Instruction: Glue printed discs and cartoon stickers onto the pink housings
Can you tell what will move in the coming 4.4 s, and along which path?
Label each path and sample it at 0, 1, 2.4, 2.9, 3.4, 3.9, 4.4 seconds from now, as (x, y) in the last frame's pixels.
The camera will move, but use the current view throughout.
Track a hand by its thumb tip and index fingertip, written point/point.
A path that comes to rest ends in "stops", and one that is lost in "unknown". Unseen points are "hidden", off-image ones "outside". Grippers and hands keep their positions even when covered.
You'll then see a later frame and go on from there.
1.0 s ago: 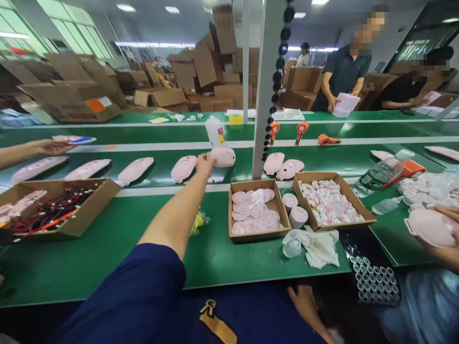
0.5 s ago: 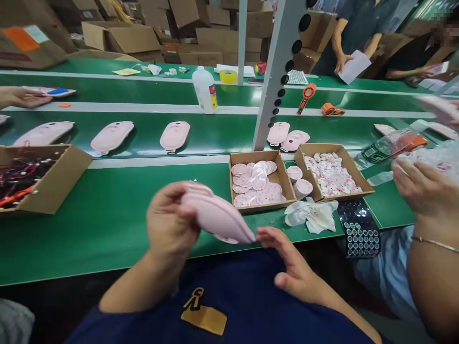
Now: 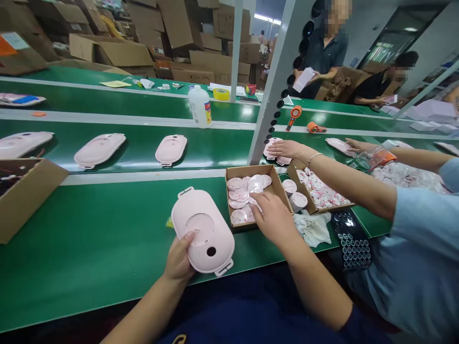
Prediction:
pink plastic housing: (203, 231) (229, 247) (243, 241) (238, 241) (249, 245) (246, 247) (243, 244)
round printed disc: hidden (232, 251) (271, 249) (276, 250) (267, 263) (291, 267) (307, 267)
left hand: (197, 229)/(200, 217) (222, 252)/(233, 225) (238, 238)/(234, 215) (231, 239)/(228, 214) (246, 251)/(244, 222) (245, 252)/(240, 225) (245, 246)/(239, 221)
right hand: (254, 208)/(249, 203) (254, 274)/(228, 254) (279, 249)/(281, 254) (280, 250)/(282, 255) (275, 261)/(276, 259) (292, 258)/(296, 254) (318, 277)/(299, 259)

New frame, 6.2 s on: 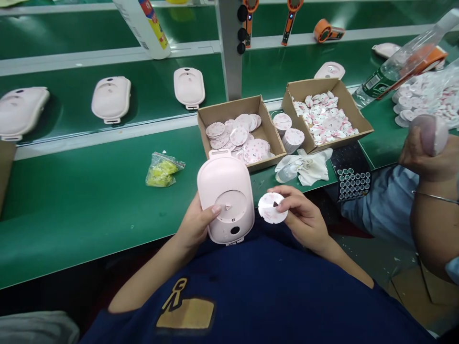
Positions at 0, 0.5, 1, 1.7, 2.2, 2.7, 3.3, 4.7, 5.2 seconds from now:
pink plastic housing: (226, 198) (235, 196) (240, 204) (222, 197) (235, 196) (233, 198) (234, 203) hidden hidden
round printed disc: (273, 207) (237, 206) (243, 205) (222, 196) (237, 208) (233, 217) (233, 223) hidden hidden
small clear glue bottle: (287, 171) (287, 171) (287, 171) (288, 171) (284, 211) (281, 220) (286, 225) (278, 176) (278, 178)
left hand: (223, 204)/(222, 178) (230, 210)/(232, 180) (238, 211)/(227, 171) (216, 195)/(200, 165) (229, 212)/(215, 164) (226, 222)/(212, 170) (228, 227)/(213, 171) unknown
right hand: (278, 212)/(276, 215) (244, 227)/(230, 207) (244, 209)/(242, 206) (282, 177)/(291, 167) (295, 213)/(280, 197) (294, 221)/(275, 206) (298, 225)/(279, 211) (282, 185)/(288, 171) (313, 117)/(314, 116)

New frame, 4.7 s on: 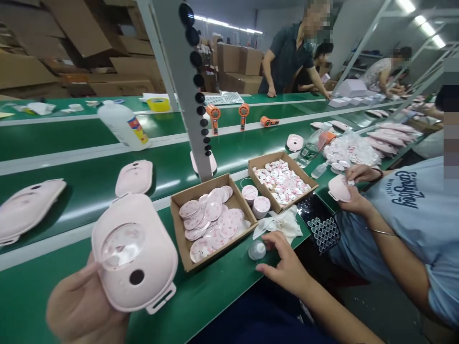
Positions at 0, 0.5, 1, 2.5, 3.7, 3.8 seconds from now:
pink plastic housing: hidden hidden (172, 263) (182, 276) (133, 263) (115, 249)
round printed disc: hidden hidden (168, 256) (183, 285) (125, 262) (108, 242)
white cartoon sticker: hidden hidden (255, 274) (183, 282) (126, 263) (110, 241)
right hand: (263, 259)/(265, 241) (274, 182)/(275, 180) (266, 263)/(250, 250) (192, 283)/(206, 223) (202, 317)/(196, 264) (217, 324)/(201, 288)

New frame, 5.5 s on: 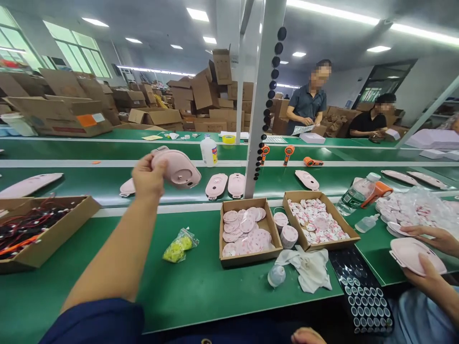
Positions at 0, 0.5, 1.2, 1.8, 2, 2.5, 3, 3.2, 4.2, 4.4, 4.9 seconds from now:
pink plastic housing: (176, 168) (216, 258) (203, 209) (205, 228) (196, 229) (194, 238) (185, 240) (188, 242) (202, 235) (203, 231) (215, 242)
round printed disc: hidden hidden hidden hidden (254, 216) (216, 249) (211, 256) (211, 257) (218, 240) (217, 240) (227, 270)
small clear glue bottle: (276, 275) (276, 275) (276, 275) (276, 275) (276, 275) (276, 275) (276, 275) (276, 275) (276, 275) (276, 275) (260, 285)
left hand: (168, 153)/(162, 154) (197, 245)/(204, 231) (199, 222)/(201, 208) (204, 240)/(214, 217) (204, 244)/(214, 216) (206, 269)/(218, 227) (205, 257)/(214, 233) (206, 260)/(215, 233) (211, 243)/(215, 226) (211, 241)/(214, 226) (220, 272)/(228, 239)

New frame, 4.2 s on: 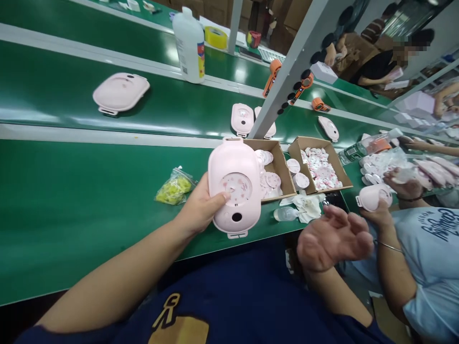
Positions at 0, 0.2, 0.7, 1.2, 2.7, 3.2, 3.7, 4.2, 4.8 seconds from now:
pink plastic housing: (235, 187) (231, 183) (251, 204) (255, 207) (255, 209) (253, 208) (229, 189) (225, 181) (226, 183)
round printed disc: (235, 188) (232, 187) (249, 217) (251, 225) (250, 226) (249, 225) (226, 188) (221, 180) (222, 180)
small clear glue bottle: (285, 214) (285, 214) (298, 234) (293, 236) (294, 240) (291, 241) (283, 215) (273, 216) (273, 216)
left hand: (232, 193)/(225, 170) (230, 190)/(222, 169) (244, 219)/(243, 186) (242, 228)/(248, 190) (241, 230)/(247, 192) (244, 228)/(246, 192) (234, 192)/(221, 175) (230, 188)/(219, 171) (232, 186)/(219, 169)
right hand: (308, 227)/(346, 206) (290, 220)/(304, 205) (295, 243)/(293, 217) (295, 240)/(286, 218) (292, 247)/(287, 225) (289, 247)/(283, 225) (281, 221)/(284, 206) (325, 183)/(318, 181) (308, 181)/(309, 177)

